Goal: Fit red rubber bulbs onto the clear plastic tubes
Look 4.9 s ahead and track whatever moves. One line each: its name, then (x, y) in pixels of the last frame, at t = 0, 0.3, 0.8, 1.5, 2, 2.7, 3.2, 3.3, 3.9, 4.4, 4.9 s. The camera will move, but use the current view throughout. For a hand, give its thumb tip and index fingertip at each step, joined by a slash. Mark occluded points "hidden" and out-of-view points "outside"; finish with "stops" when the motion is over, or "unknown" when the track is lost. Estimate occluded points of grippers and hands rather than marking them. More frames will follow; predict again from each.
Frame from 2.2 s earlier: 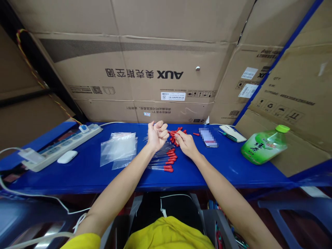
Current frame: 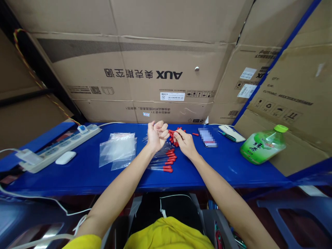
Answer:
clear dropper with red bulb: (169, 132) (168, 132) (165, 153) stops
red rubber bulb: (195, 134) (195, 134) (195, 134) (195, 134) (195, 134) (195, 134) (195, 134) (195, 134) (195, 134) (193, 133) (175, 132)
clear plastic tube: hidden hidden hidden hidden hidden (166, 147) (165, 146) (165, 144) (166, 133) stops
left hand: (157, 120)/(156, 129) (157, 120)/(158, 125) (143, 121)/(147, 125) (163, 124)/(162, 131) (168, 148)/(170, 145) (167, 149)/(169, 149) (166, 150)/(168, 148) (166, 148)/(167, 147) (170, 135)/(171, 133) (172, 132)/(172, 131) (174, 133)/(172, 132)
right hand: (175, 133)/(174, 139) (175, 135)/(175, 134) (169, 153)/(169, 152) (175, 147)/(172, 149) (175, 148)/(171, 148) (176, 146)/(173, 147) (177, 143)/(174, 144) (179, 141)/(176, 141) (198, 137)/(197, 135) (194, 134)/(193, 129) (176, 133)/(177, 132)

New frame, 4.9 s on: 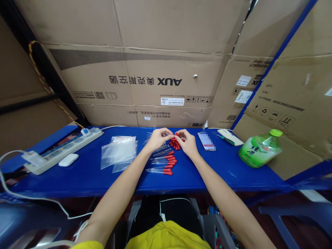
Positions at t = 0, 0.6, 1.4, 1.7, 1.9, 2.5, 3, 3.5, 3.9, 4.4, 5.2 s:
red rubber bulb: (175, 136) (173, 136) (169, 145) (172, 140) (173, 138) stops
left hand: (174, 136)/(172, 136) (173, 134)/(173, 138) (163, 126)/(164, 130) (164, 126)/(172, 133) (167, 126)/(172, 136) (159, 123)/(166, 132) (154, 125)/(159, 134) stops
right hand: (176, 136)/(177, 135) (175, 138)/(173, 135) (166, 149)/(168, 147) (170, 142)/(172, 141) (172, 139)/(174, 139) (174, 136)/(175, 136) (173, 136)/(177, 135) (173, 138)/(173, 136) (171, 139)/(171, 138) (171, 139)/(173, 140) (171, 139)/(170, 139)

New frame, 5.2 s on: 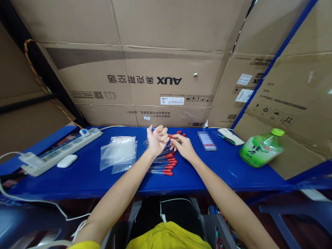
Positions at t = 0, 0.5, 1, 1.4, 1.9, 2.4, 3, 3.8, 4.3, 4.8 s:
left hand: (153, 124)/(157, 134) (163, 124)/(159, 133) (164, 125)/(159, 134) (163, 125)/(158, 134) (160, 125)/(157, 134) (163, 125)/(159, 134) (164, 125)/(159, 134) (164, 125)/(161, 134) (163, 126)/(161, 135) (152, 121)/(159, 133)

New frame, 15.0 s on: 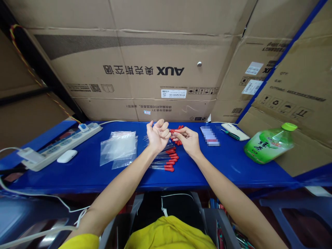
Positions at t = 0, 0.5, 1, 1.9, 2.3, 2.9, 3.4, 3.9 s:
red rubber bulb: (173, 131) (173, 131) (174, 130) (168, 144) stops
clear plastic tube: (162, 129) (162, 129) (162, 129) (159, 149) stops
right hand: (175, 133)/(176, 133) (173, 134)/(175, 133) (174, 133)/(175, 130) (170, 145)/(169, 143) (172, 146)/(170, 147) (175, 147)/(173, 147) (176, 148)/(173, 148) (169, 147)/(170, 147)

